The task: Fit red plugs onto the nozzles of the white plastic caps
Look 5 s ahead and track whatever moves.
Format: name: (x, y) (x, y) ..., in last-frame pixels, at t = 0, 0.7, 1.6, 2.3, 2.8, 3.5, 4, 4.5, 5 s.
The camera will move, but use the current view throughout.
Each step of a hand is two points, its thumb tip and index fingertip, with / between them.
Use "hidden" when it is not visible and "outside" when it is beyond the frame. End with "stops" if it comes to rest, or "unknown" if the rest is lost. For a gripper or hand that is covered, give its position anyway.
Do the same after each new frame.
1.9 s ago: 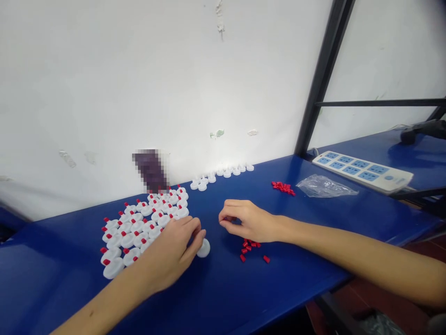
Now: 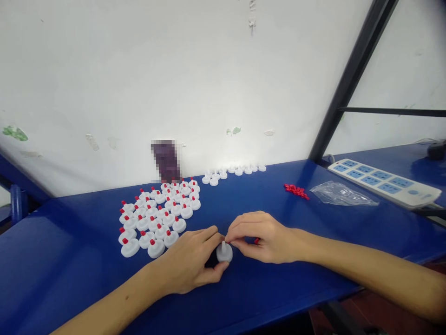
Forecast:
white plastic nozzle cap: (224, 252) (223, 258) (219, 250) (220, 240) (218, 245) (222, 253) (221, 249) (220, 248) (203, 230)
small red plug: (224, 240) hidden (230, 241) (234, 236) (233, 238) (233, 247) (232, 245) (230, 243) (206, 224)
left hand: (222, 260)/(219, 254) (218, 265)/(217, 263) (223, 258)/(217, 252) (219, 249)/(224, 230) (223, 247)/(214, 255) (224, 252)/(223, 267) (224, 254)/(225, 256) (222, 249)/(226, 243) (206, 235)/(212, 234)
right hand: (235, 243)/(227, 247) (236, 247)/(224, 255) (233, 244)/(227, 240) (236, 238)/(238, 240) (235, 240)/(231, 241) (241, 239)/(240, 248) (233, 243)/(243, 254) (230, 248)/(238, 247) (218, 192)/(210, 185)

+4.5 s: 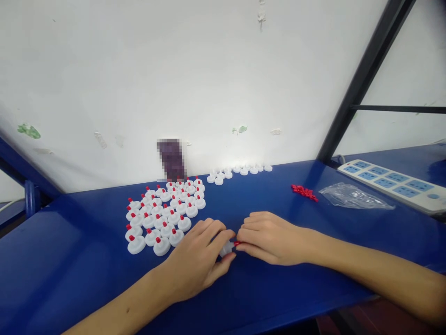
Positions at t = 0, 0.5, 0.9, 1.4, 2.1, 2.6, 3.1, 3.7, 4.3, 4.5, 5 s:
white plastic nozzle cap: (226, 248) (208, 229) (205, 226) (201, 223) stops
white plastic nozzle cap: (219, 181) (217, 182) (219, 191) (242, 205) (227, 239) (235, 252) (233, 253) (232, 251) (228, 252) stops
small red plug: (237, 244) (211, 223) (206, 220) (199, 217) stops
left hand: (229, 250)/(234, 243) (213, 234)/(219, 233) (226, 257)/(227, 256) (227, 256)/(235, 250) (226, 246)/(237, 230) (231, 260)/(240, 249) (231, 260)/(240, 249) (233, 261)/(237, 247) (230, 261)/(235, 250) stops
right hand: (238, 249)/(246, 248) (224, 191)/(216, 184) (227, 201)/(214, 189) (245, 201)/(238, 201) (244, 229)/(243, 222) (262, 228)/(275, 226) (262, 224)/(276, 221) (244, 244)/(250, 241) (241, 248)/(250, 244) stops

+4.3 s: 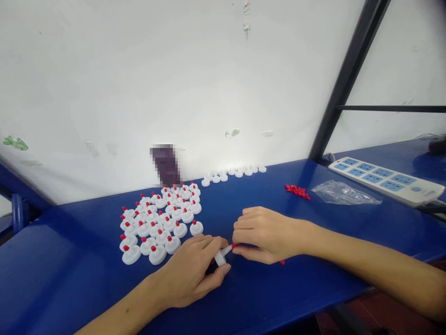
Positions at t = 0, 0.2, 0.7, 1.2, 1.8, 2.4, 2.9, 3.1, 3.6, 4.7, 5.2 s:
white plastic nozzle cap: (221, 257) (221, 257) (220, 256) (221, 257) (219, 258) (216, 255) (220, 259) (220, 257) (224, 259) (195, 230) (195, 230)
white plastic nozzle cap: (206, 182) (206, 182) (206, 182) (206, 182) (206, 182) (206, 182) (206, 182) (206, 182) (206, 182) (204, 183) (217, 200)
small red plug: (234, 246) (233, 247) (233, 246) (233, 247) (230, 246) (228, 247) (227, 248) (227, 245) hidden (194, 223) (194, 223)
left hand: (226, 266)/(230, 254) (224, 266)/(230, 256) (224, 264)/(229, 253) (229, 266)/(229, 254) (225, 264)/(224, 263) (225, 260)/(222, 265) (225, 268)/(226, 266) (226, 266)/(229, 263) (225, 264)/(227, 257) (227, 291)/(233, 280) (226, 288)/(238, 271)
right hand: (235, 252)/(244, 247) (234, 252)/(241, 247) (235, 252)/(242, 247) (235, 251)/(241, 247) (232, 250)/(240, 251) (232, 246)/(235, 248) (231, 251)/(240, 259) (232, 251)/(244, 259) (230, 247)/(243, 255) (201, 180)/(202, 175) (215, 196)/(218, 198)

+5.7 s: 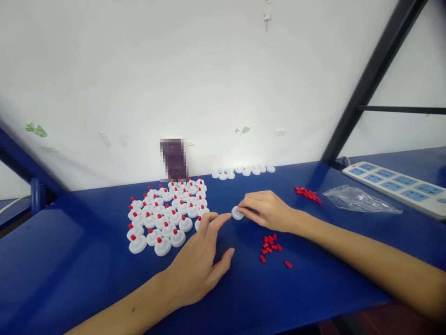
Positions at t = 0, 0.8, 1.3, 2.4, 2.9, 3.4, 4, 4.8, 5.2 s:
white plastic nozzle cap: (237, 213) (231, 250) (233, 255) (236, 252) stops
left hand: (227, 250)/(231, 218) (233, 258)/(241, 247) (234, 260)/(243, 250) (237, 260)/(243, 250) stops
right hand: (241, 211)/(242, 214) (271, 270)/(269, 257) (265, 261)/(260, 254) (250, 245)/(248, 244) stops

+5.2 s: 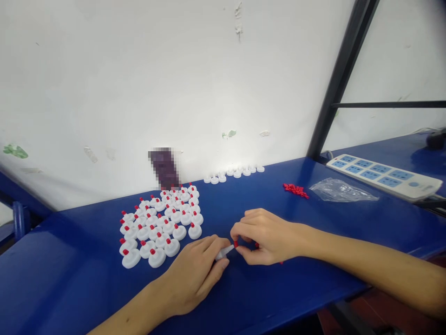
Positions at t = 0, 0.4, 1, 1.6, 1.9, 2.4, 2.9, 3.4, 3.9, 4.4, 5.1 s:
right hand: (239, 248)/(237, 244) (239, 247)/(238, 243) (238, 247)/(237, 243) (237, 246)/(237, 243) (236, 245)/(236, 241) (235, 247)/(236, 243) (236, 255)/(243, 253) (239, 256)/(240, 255) (238, 256)/(240, 255) (238, 254)/(241, 253) (236, 250)/(235, 246)

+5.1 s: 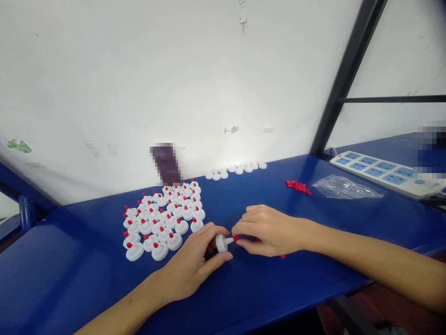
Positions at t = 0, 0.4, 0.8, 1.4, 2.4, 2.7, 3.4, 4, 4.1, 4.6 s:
white plastic nozzle cap: (222, 243) (221, 243) (222, 246) (223, 248) (223, 249) (223, 249) (220, 248) (222, 260) (222, 255) (225, 253)
small red plug: (236, 238) (235, 239) (235, 240) (236, 243) (237, 243) (237, 242) (233, 246) (229, 250) (227, 244) (225, 244)
left hand: (230, 253)/(231, 243) (228, 251)/(230, 245) (229, 255)/(231, 249) (229, 255)/(231, 250) (230, 260)/(231, 252) (228, 258)/(231, 249) (227, 253)/(227, 255) (226, 262)/(229, 260) (225, 258)/(228, 259) (224, 260)/(227, 255)
right hand: (238, 243)/(237, 240) (239, 243)/(237, 240) (239, 245)/(238, 242) (239, 249)/(240, 245) (237, 251)/(240, 245) (237, 250)/(241, 246) (238, 238)/(239, 244) (233, 251)/(241, 260) (231, 249)/(242, 256) (233, 236)/(243, 240)

